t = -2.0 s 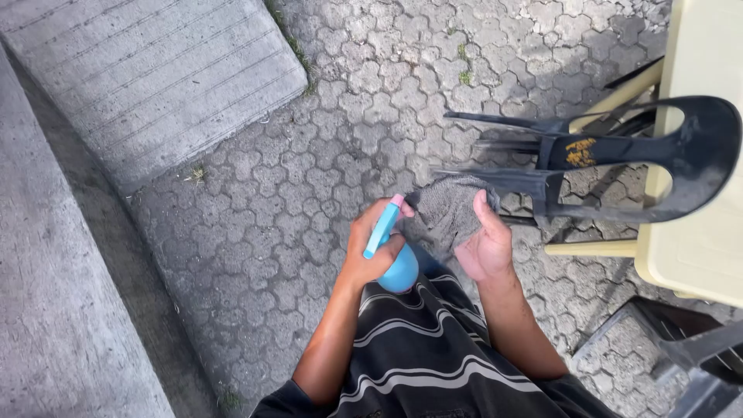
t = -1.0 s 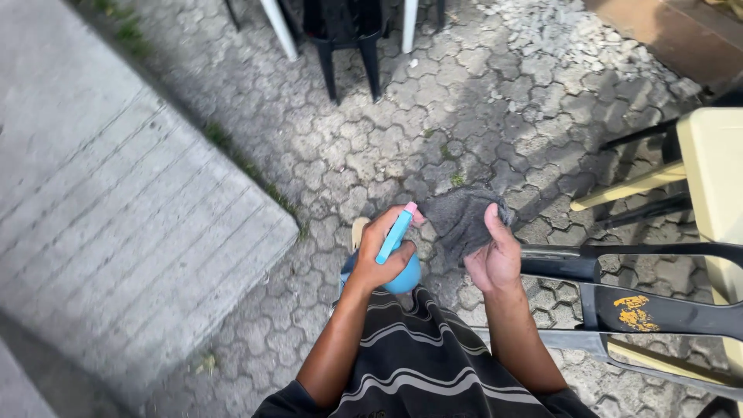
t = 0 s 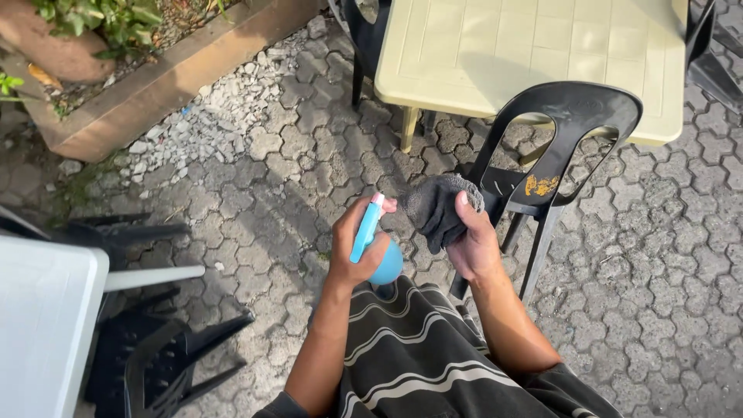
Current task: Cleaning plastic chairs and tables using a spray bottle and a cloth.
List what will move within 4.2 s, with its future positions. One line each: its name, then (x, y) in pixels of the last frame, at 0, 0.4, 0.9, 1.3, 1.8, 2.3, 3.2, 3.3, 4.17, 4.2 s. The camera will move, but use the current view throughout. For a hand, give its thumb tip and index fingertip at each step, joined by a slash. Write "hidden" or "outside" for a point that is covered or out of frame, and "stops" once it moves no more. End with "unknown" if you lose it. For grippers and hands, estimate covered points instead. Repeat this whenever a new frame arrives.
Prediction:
blue spray bottle with pink nozzle: (377, 247) (289, 155) (211, 47) outside outside outside (253, 41) (258, 54) (207, 160) (204, 163)
gray cleaning cloth: (439, 209) (349, 123) (271, 36) outside outside outside (294, 40) (299, 43) (253, 149) (247, 151)
dark plastic chair with slotted seat: (367, 41) (367, 41) (367, 41) (367, 41) (381, 36) (383, 40) (360, 54) (357, 60) (320, 129) (319, 131)
left hand: (379, 231)/(387, 204) (296, 141)/(303, 117) (221, 37)/(230, 11) outside outside outside (271, 12)/(269, 7) (274, 17)/(272, 21) (216, 123)/(214, 116) (214, 128)/(210, 119)
right hand: (465, 194)/(437, 186) (364, 104)/(351, 102) (284, 21)/(276, 24) outside outside outside (292, 52)/(296, 42) (297, 52)/(301, 44) (255, 160)/(258, 147) (251, 163)/(253, 149)

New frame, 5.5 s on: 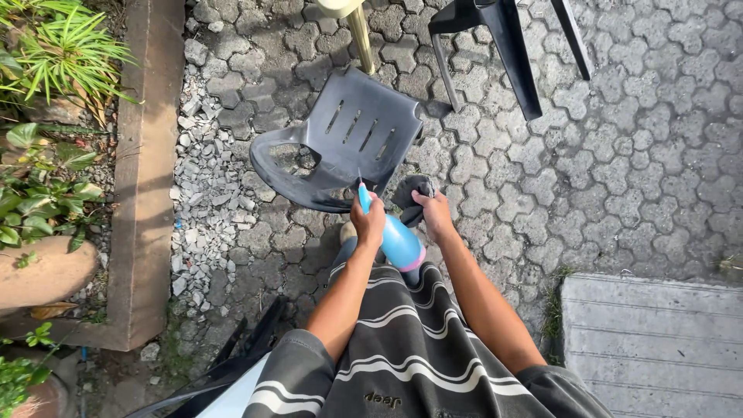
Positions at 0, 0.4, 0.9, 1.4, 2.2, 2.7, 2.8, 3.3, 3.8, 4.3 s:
blue spray bottle with pink nozzle: (391, 235) (409, 219) (417, 175) (444, 152) (494, 157) (509, 160) (512, 161) (507, 155) (503, 141) (503, 167)
gray cleaning cloth: (412, 195) (413, 172) (406, 123) (416, 119) (456, 131) (469, 131) (469, 134) (471, 126) (464, 116) (465, 128)
left hand: (376, 198)/(368, 191) (391, 181)/(385, 176) (398, 140)/(398, 142) (404, 144)/(401, 149) (458, 158)/(452, 159) (472, 166)/(467, 169) (475, 168)/(469, 171) (471, 155)/(466, 156) (470, 136)/(461, 137) (466, 172)/(462, 174)
right hand: (415, 192)/(413, 185) (413, 168)/(411, 167) (402, 123)/(400, 123) (416, 127)/(413, 127) (456, 132)/(448, 136) (468, 132)/(460, 135) (470, 135)/(462, 139) (471, 128)/(463, 133) (467, 118)/(457, 123) (467, 132)/(457, 136)

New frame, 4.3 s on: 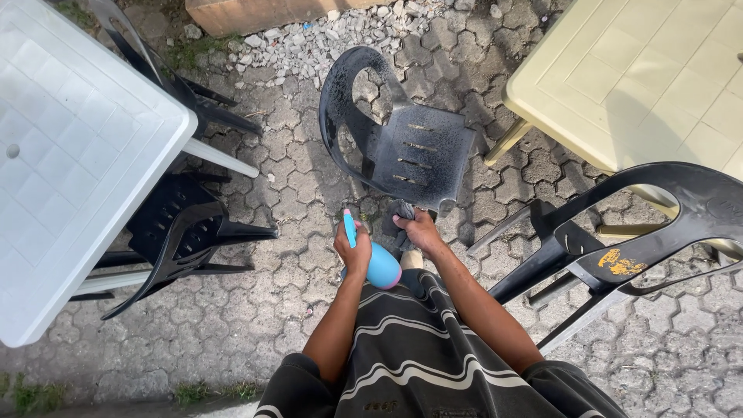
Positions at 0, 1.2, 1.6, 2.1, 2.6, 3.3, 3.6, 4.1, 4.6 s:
blue spray bottle with pink nozzle: (373, 259) (392, 204) (392, 174) (393, 171) (399, 171) (412, 164) (407, 164) (402, 158) (391, 149)
gray cleaning cloth: (399, 217) (463, 189) (435, 169) (419, 166) (426, 158) (447, 150) (448, 122) (428, 130) (418, 120)
left hand: (361, 227)/(359, 224) (395, 195)/(396, 180) (395, 170)/(397, 160) (397, 168)/(398, 160) (409, 163)/(411, 155) (422, 159)/(420, 136) (417, 158)/(419, 140) (411, 151)/(413, 135) (394, 149)/(397, 138)
right hand: (395, 217)/(393, 213) (460, 193)/(466, 182) (436, 188)/(431, 170) (405, 175)/(411, 161) (421, 174)/(416, 156) (447, 162)/(443, 145) (440, 135)/(438, 118) (432, 139)/(415, 128) (425, 129)/(418, 112)

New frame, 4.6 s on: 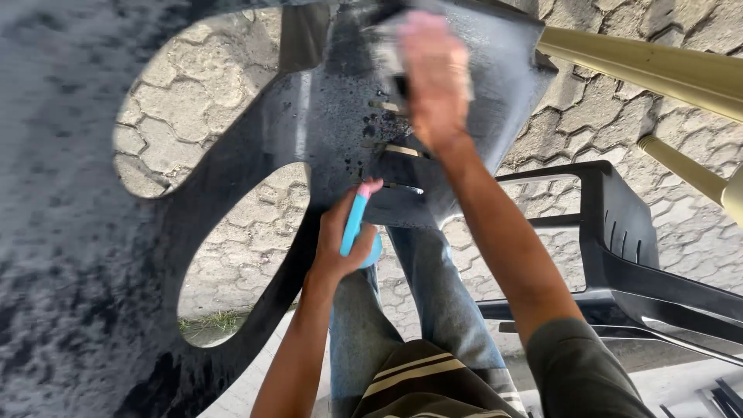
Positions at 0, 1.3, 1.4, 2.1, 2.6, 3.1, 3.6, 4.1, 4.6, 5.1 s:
blue spray bottle with pink nozzle: (361, 232) (355, 278) (345, 283) (343, 298) outside outside outside outside outside outside
gray cleaning cloth: (416, 52) (341, 186) (355, 210) (458, 214) (342, 283) outside outside hidden (34, 108) (84, 115)
left hand: (367, 227)/(372, 183) (355, 266)/(355, 228) (352, 278)/(360, 242) (363, 291)/(370, 260) outside outside outside outside outside unknown
right hand: (431, 81)/(415, 31) (340, 211)/(318, 181) (364, 235)/(336, 213) (475, 232)/(445, 218) (351, 298)/(344, 265) outside outside unknown

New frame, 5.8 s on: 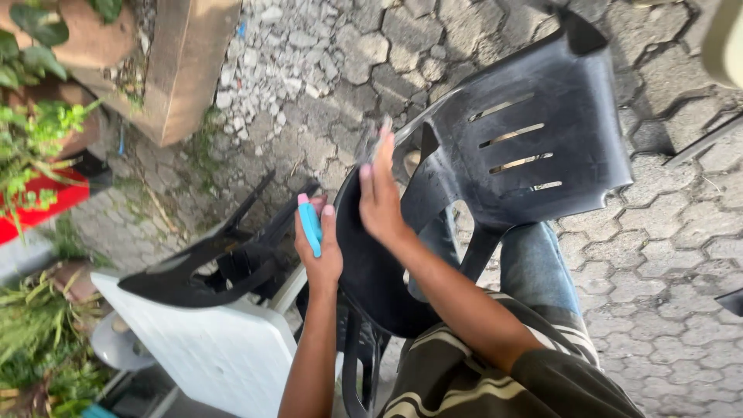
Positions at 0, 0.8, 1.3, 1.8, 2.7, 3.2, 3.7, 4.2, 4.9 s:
blue spray bottle with pink nozzle: (310, 226) (356, 136) (374, 139) (396, 121) (376, 130) (380, 127) (379, 121) (388, 120) (376, 132)
gray cleaning cloth: (374, 142) (401, 128) (434, 115) (443, 97) (389, 234) (396, 237) (410, 220) (429, 192) (394, 246)
dark plastic chair with slotted seat: (464, 174) (464, 174) (464, 174) (464, 174) (464, 174) (464, 174) (464, 174) (464, 174) (455, 186)
left hand: (326, 211)/(320, 204) (376, 129)/(372, 120) (398, 131)/(391, 121) (415, 120)/(410, 107) (402, 140)/(403, 109) (407, 145)/(420, 112) (399, 150)/(429, 114) (412, 143)/(433, 113) (404, 144)/(419, 111)
right hand: (366, 168)/(385, 134) (385, 150)/(404, 133) (421, 124)/(424, 117) (431, 111)/(440, 97) (386, 260)/(383, 227) (389, 257)/(397, 224) (404, 238)/(415, 211) (417, 198)/(421, 176) (384, 261)/(380, 236)

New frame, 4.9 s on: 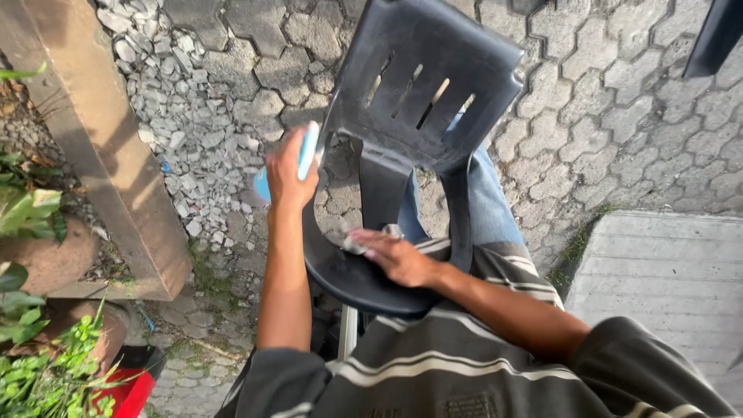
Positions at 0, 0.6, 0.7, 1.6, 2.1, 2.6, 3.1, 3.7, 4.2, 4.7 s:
blue spray bottle with pink nozzle: (288, 166) (344, 322) (339, 319) (405, 326) (365, 322) (366, 324) (365, 328) stops
gray cleaning cloth: (369, 240) (375, 257) (383, 294) (440, 288) (466, 235) (461, 232) (458, 212) (460, 180) stops
dark plastic chair with slotted seat: (397, 157) (405, 172) (407, 166) (399, 183) (400, 179) (400, 179) (400, 174) (410, 175) (412, 183) (410, 187)
left hand: (317, 158)/(306, 126) (348, 292)/(310, 316) (345, 291)/(310, 312) (403, 302)/(372, 332) (360, 290)/(331, 323) (362, 288)/(339, 319) (363, 290)/(334, 321) (365, 292)/(338, 324) (373, 297)/(343, 323) (375, 297)/(345, 317)
right hand: (369, 257)/(353, 241) (383, 277)/(362, 263) (400, 314)/(377, 296) (439, 308)/(422, 298) (464, 254)/(456, 252) (467, 236)/(461, 235) (462, 210)/(456, 211) (457, 184)/(459, 186) (455, 184)/(452, 178) (463, 187)/(462, 181)

